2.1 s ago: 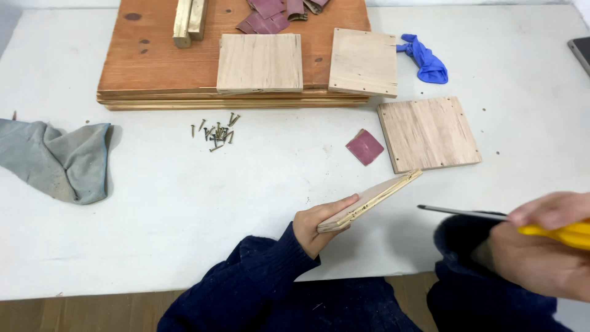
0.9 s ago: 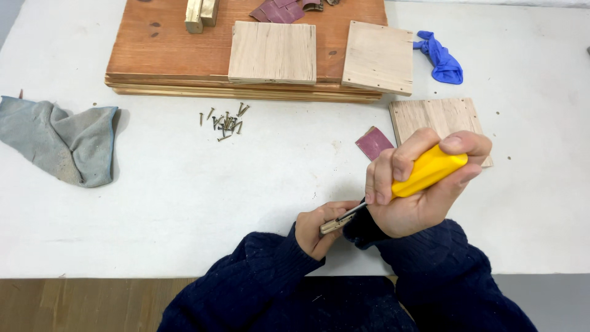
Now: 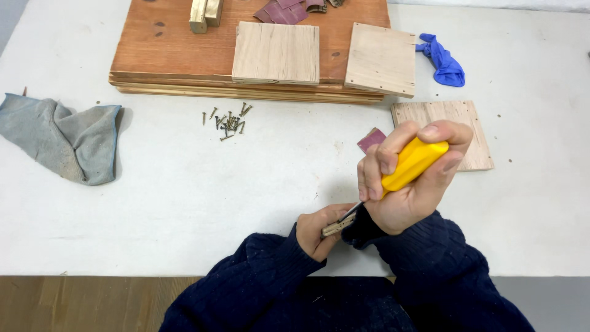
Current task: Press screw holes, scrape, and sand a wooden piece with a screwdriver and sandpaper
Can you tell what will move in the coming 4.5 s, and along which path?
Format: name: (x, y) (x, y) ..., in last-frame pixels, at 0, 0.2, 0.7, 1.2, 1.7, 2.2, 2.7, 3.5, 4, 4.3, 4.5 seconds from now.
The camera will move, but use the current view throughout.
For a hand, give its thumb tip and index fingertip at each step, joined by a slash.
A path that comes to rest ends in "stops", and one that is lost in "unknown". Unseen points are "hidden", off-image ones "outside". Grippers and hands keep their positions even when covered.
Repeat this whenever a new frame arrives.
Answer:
grooved plywood panel: (341, 224) (338, 226) (337, 221) (325, 220) (365, 200) (359, 191) (358, 184) (361, 166) (305, 167) (309, 185) (314, 188)
yellow-handled screwdriver: (387, 183) (374, 188) (377, 194) (366, 222) (470, 228) (386, 246) (430, 247) (427, 231) (534, 203) (569, 241) outside
left hand: (343, 228)/(350, 213) (340, 229)/(348, 214) (332, 224)/(331, 221) (328, 223)/(322, 219) (330, 218)/(326, 216) (324, 206)/(327, 213) (257, 216)/(279, 143) (304, 135)/(341, 147) (312, 227)/(328, 193) (314, 244)/(341, 219) (319, 248)/(350, 234)
right hand: (460, 159)/(424, 143) (432, 166)/(401, 152) (432, 185)/(403, 170) (418, 233)/(383, 222) (575, 284)/(568, 220) (379, 228)/(374, 222) (428, 216)/(424, 244) (438, 209)/(431, 232) outside/(579, 225) unknown

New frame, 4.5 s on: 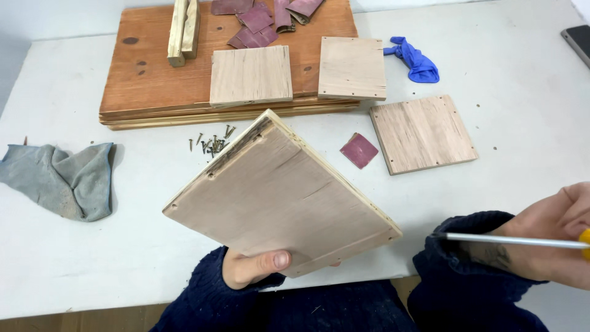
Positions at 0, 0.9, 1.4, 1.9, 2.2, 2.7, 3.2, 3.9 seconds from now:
grooved plywood panel: (281, 198) (296, 205) (300, 207) (305, 211) (305, 211) (272, 187) (301, 254) (310, 255)
yellow-handled screwdriver: (572, 244) (542, 248) (533, 247) (525, 251) (518, 250) (524, 238) (405, 243) (405, 254)
left hand: (287, 255)/(322, 239) (277, 259)/(312, 215) (278, 257)/(313, 214) (276, 254)/(311, 210) (274, 252)/(312, 211) (277, 237)/(284, 183) (304, 267)/(268, 274) (307, 268)/(263, 291)
right hand: outside/(575, 252) outside/(568, 237) outside/(557, 233) outside/(553, 236) outside/(550, 236) outside/(559, 241) (341, 224)/(383, 214) (343, 229)/(408, 237)

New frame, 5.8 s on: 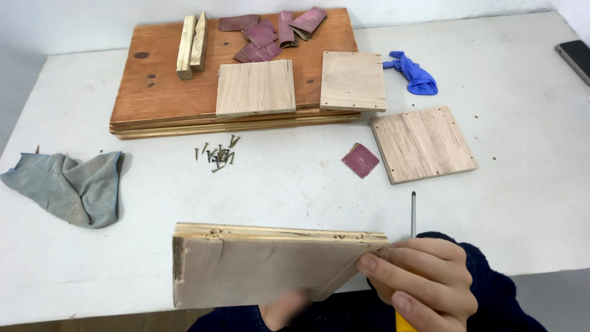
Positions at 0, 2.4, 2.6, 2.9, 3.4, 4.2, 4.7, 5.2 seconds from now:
grooved plywood panel: (275, 264) hidden (305, 244) (312, 241) (310, 240) stops
yellow-handled screwdriver: (410, 286) (549, 273) (526, 275) (515, 259) (508, 237) (494, 195) (538, 205) (534, 237)
right hand: (368, 269)/(399, 296) outside/(577, 282) outside/(582, 279) outside/(557, 263) outside/(567, 221) outside/(577, 107) outside/(581, 178) outside/(587, 222)

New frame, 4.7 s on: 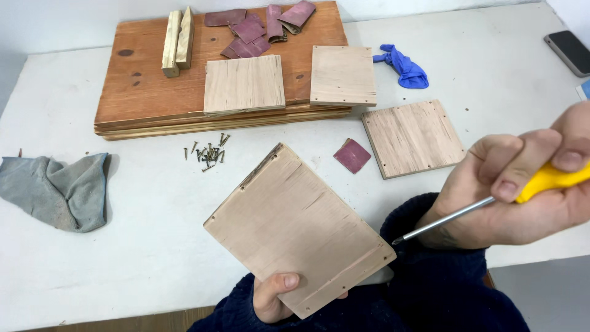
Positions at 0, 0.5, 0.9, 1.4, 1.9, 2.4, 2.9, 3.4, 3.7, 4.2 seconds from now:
grooved plywood panel: (298, 231) (298, 233) (298, 234) (300, 235) (299, 230) (302, 232) (302, 230) (312, 233) (317, 233) (295, 236)
yellow-handled screwdriver: (524, 191) (519, 222) (528, 246) (520, 248) (538, 245) (529, 245) (519, 238) (501, 207) (504, 209) (476, 163)
left hand: (295, 277)/(306, 227) (293, 281)/(303, 232) (293, 282)/(303, 231) (293, 284)/(304, 233) (292, 276)/(303, 227) (294, 277)/(308, 230) (294, 276)/(309, 229) (293, 268)/(322, 231) (293, 265)/(322, 228) (285, 284)/(295, 241)
right hand: outside/(564, 162) outside/(570, 205) outside/(562, 253) outside/(557, 250) outside/(571, 249) outside/(563, 252) outside/(561, 241) outside/(543, 187) outside/(565, 168) (555, 116)/(518, 76)

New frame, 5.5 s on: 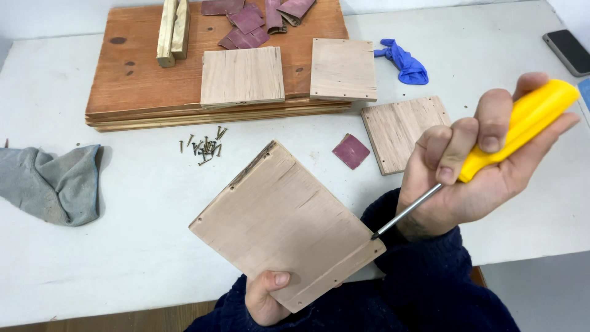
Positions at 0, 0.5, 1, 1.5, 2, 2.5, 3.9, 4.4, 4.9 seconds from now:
grooved plywood panel: (287, 228) (274, 220) (274, 221) (277, 218) (277, 215) (292, 213) (284, 214) (279, 216) (274, 210)
yellow-handled screwdriver: (470, 168) (482, 235) (452, 157) (442, 148) (441, 157) (408, 156) (386, 265) (416, 263) (390, 232)
left hand: (280, 275)/(285, 229) (282, 270)/(275, 226) (279, 269)/(270, 225) (282, 264)/(274, 219) (281, 257)/(274, 212) (291, 254)/(285, 208) (289, 259)/(294, 217) (283, 265)/(281, 216) (284, 253)/(280, 207)
right hand: (564, 137)/(530, 82) outside/(535, 227) (542, 133)/(515, 80) (523, 119)/(491, 76) (527, 131)/(499, 80) (477, 112)/(446, 82) (349, 258)/(349, 242) (377, 242)/(372, 233) (352, 227)/(338, 200)

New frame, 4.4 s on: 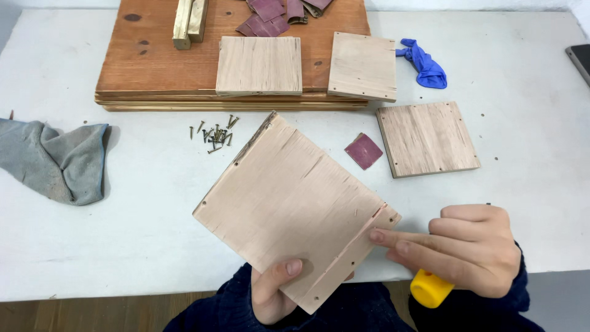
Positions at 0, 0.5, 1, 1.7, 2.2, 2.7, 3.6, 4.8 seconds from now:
grooved plywood panel: (295, 212) (291, 205) (289, 205) (286, 208) (289, 208) (290, 208) (292, 208) (237, 197)
yellow-handled screwdriver: (442, 272) (414, 238) (427, 264) (437, 189) (440, 202) (444, 197) (457, 204) (346, 139)
left hand: (297, 262)/(297, 212) (300, 250)/(296, 203) (295, 250)/(291, 201) (287, 251)/(283, 199) (289, 251)/(285, 199) (289, 250)/(288, 200) (291, 251)/(291, 200) (243, 236)/(249, 198)
right hand: (401, 247)/(397, 238) (372, 229)/(361, 200) (395, 234)/(392, 241) (411, 214)/(440, 170) (431, 190)/(442, 160) (437, 191)/(450, 164) (431, 218)/(463, 189) (325, 150)/(341, 144)

